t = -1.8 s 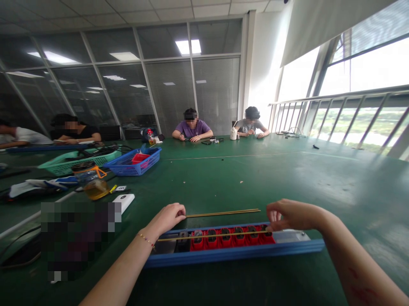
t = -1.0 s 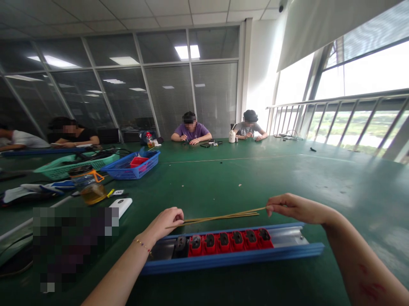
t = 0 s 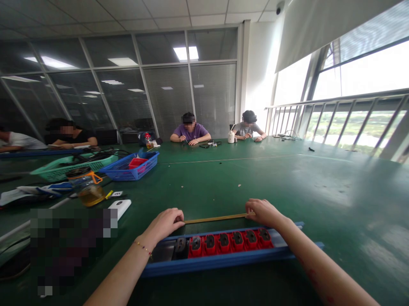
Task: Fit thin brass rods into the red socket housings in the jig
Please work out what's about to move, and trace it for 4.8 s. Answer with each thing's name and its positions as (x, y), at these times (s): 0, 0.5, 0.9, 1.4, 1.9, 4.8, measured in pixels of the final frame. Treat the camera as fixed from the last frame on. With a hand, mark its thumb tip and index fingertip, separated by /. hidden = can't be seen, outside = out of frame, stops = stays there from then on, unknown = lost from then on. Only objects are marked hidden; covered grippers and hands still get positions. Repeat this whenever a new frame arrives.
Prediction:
thin brass rod: (215, 219) (215, 219) (217, 205) (221, 223) (217, 237) (212, 238)
thin brass rod: (215, 218) (215, 219) (217, 204) (221, 220) (216, 235) (213, 236)
thin brass rod: (215, 218) (215, 219) (218, 204) (221, 219) (217, 233) (217, 215)
left hand: (185, 223)/(182, 224) (176, 223)/(182, 225) (181, 211)/(186, 213) (183, 224)/(182, 225) (177, 239)/(175, 238) (185, 217)/(183, 221)
right hand: (250, 215)/(248, 214) (255, 217)/(249, 216) (252, 205)/(248, 204) (262, 219)/(265, 225) (261, 233)/(260, 229) (254, 280)/(235, 277)

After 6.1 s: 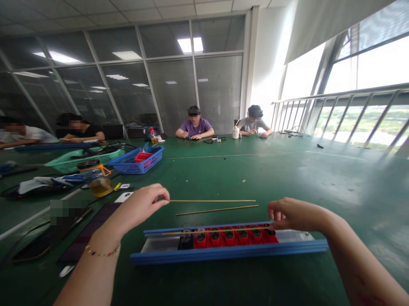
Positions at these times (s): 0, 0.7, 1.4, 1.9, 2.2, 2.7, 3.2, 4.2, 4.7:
thin brass rod: (217, 231) (218, 228) (234, 214) (220, 211) (221, 210) (220, 214) (225, 202) (228, 227) (228, 226)
thin brass rod: (213, 201) (225, 209) (225, 208) (221, 209) (221, 209) (220, 214) (225, 202) (228, 225) (228, 225)
thin brass rod: (217, 210) (225, 211) (225, 210) (221, 210) (221, 208) (220, 213) (225, 202) (228, 224) (228, 223)
left hand: (169, 202)/(168, 204) (188, 213)/(188, 215) (189, 211)/(190, 213) (190, 213)/(190, 214) (189, 213)/(190, 214) (184, 215)/(188, 217) (191, 206)/(194, 206) (188, 221)/(187, 227) (189, 220)/(189, 227)
right hand: (273, 227)/(272, 223) (274, 221)/(271, 226) (277, 213)/(277, 217) (253, 207)/(252, 211) (253, 209)/(247, 205) (257, 213)/(252, 212) (260, 205)/(258, 204) (268, 215)/(270, 224) (268, 217)/(268, 222)

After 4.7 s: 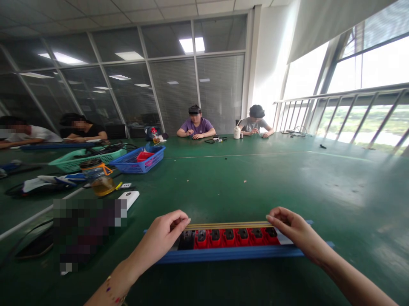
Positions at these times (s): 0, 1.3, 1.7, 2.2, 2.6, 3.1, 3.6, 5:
thin brass rod: (229, 227) (227, 233) (227, 235) (230, 237) (227, 235) (229, 236) (217, 242) (217, 242)
thin brass rod: (229, 225) (227, 230) (227, 232) (229, 233) (227, 231) (229, 233) (216, 236) (249, 220)
thin brass rod: (229, 224) (227, 228) (227, 229) (229, 230) (227, 229) (229, 230) (219, 209) (221, 210)
left hand: (189, 220)/(189, 227) (189, 225)/(191, 235) (190, 226)/(190, 236) (192, 230)/(190, 233) (191, 228)/(191, 233) (190, 229)/(191, 236) (169, 214)/(174, 207) (191, 213)/(192, 214)
right hand: (269, 218)/(269, 223) (266, 221)/(267, 226) (264, 216)/(274, 231) (267, 217)/(274, 231) (267, 218)/(274, 231) (268, 218)/(270, 228) (272, 217)/(268, 216) (304, 191)/(305, 201)

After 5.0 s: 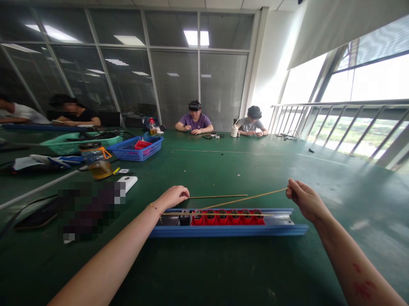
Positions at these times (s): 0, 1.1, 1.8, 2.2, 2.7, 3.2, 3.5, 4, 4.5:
thin brass rod: (214, 214) (214, 214) (214, 214) (214, 214) (209, 216) (229, 205) (241, 202) (216, 200) (222, 200)
thin brass rod: (242, 200) (231, 197) (220, 199) (222, 198) (221, 199) (222, 199) (221, 199) (217, 198) (222, 199)
right hand: (289, 181)/(289, 190) (270, 188)/(273, 195) (251, 195)/(248, 194) (259, 216)/(253, 217) (257, 215)/(251, 216) (275, 197)/(273, 198) (278, 198)/(278, 200) (247, 198)/(245, 199) (259, 204)/(255, 203)

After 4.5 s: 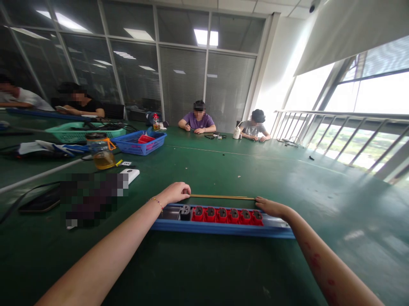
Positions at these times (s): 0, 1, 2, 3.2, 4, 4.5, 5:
thin brass rod: (222, 198) (217, 196) (223, 199) (220, 211) (219, 212) (215, 212) (214, 211)
thin brass rod: (222, 197) (217, 196) (224, 198) (222, 209) (221, 209) (216, 209) (216, 209)
thin brass rod: (222, 196) (218, 195) (224, 196) (222, 208) (222, 207) (215, 184) (219, 195)
left hand: (190, 195)/(190, 196) (189, 195)/(190, 195) (190, 198)/(192, 196) (187, 206)/(185, 207) (186, 204)/(188, 205) (175, 172)/(176, 171) (188, 191)/(188, 192)
right hand: (257, 205)/(253, 204) (245, 203)/(238, 193) (262, 197)/(255, 198) (264, 209)/(258, 210) (262, 210)/(257, 212) (264, 213)/(260, 210) (264, 213)/(263, 217)

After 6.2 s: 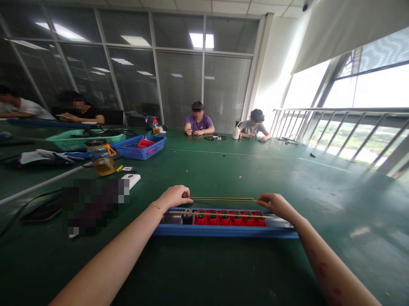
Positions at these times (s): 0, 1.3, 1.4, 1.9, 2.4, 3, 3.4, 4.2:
thin brass rod: (217, 214) (221, 210) (230, 204) (229, 202) (221, 200) (219, 200) (221, 193) (226, 211)
thin brass rod: (221, 200) (223, 200) (222, 199) (223, 199) (221, 199) (219, 200) (222, 193) (227, 209)
thin brass rod: (221, 198) (223, 199) (222, 198) (223, 198) (221, 198) (219, 200) (222, 193) (227, 208)
left hand: (193, 201)/(188, 199) (191, 198)/(189, 198) (191, 197)/(189, 198) (192, 197)/(189, 198) (192, 199)/(189, 199) (187, 197)/(190, 200) (189, 192)/(191, 193) (191, 204)/(191, 205)
right hand: (257, 201)/(258, 204) (273, 211)/(271, 214) (280, 203)/(278, 205) (270, 203)/(270, 206) (251, 200)/(247, 198) (253, 203)/(247, 202) (257, 198)/(255, 198) (264, 206)/(264, 211)

